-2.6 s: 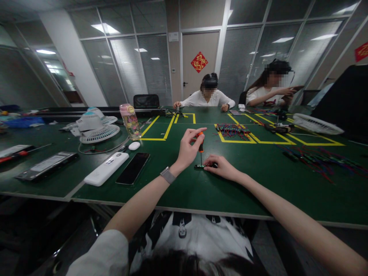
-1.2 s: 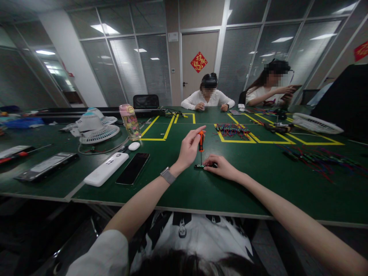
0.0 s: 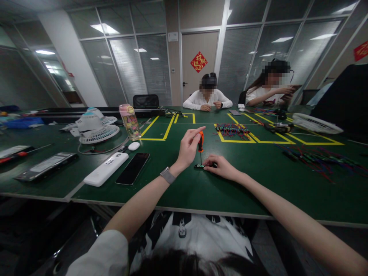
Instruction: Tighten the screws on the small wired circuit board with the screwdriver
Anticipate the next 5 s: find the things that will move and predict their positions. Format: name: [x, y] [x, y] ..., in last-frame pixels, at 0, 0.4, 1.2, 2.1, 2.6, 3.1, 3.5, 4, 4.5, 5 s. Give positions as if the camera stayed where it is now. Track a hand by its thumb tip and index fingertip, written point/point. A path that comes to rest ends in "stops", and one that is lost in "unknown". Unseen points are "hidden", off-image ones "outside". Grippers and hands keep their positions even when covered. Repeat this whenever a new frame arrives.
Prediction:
left hand: [200, 134]/[206, 129] [203, 136]/[206, 130] [205, 138]/[206, 130] [199, 134]/[204, 129] [199, 134]/[203, 130] [205, 138]/[207, 132] [207, 138]/[212, 133] [204, 136]/[210, 129] stops

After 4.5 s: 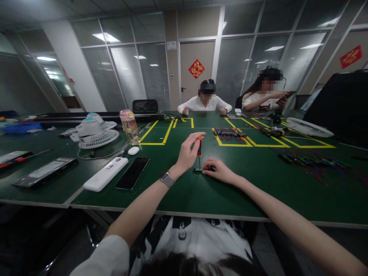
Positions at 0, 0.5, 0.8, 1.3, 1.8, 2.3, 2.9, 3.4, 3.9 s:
left hand: [200, 140]/[207, 135] [200, 140]/[207, 135] [205, 143]/[204, 141] [204, 142]/[204, 139] [200, 139]/[200, 136] [204, 146]/[207, 134] [204, 146]/[206, 134] [204, 146]/[208, 134] [202, 142]/[207, 136]

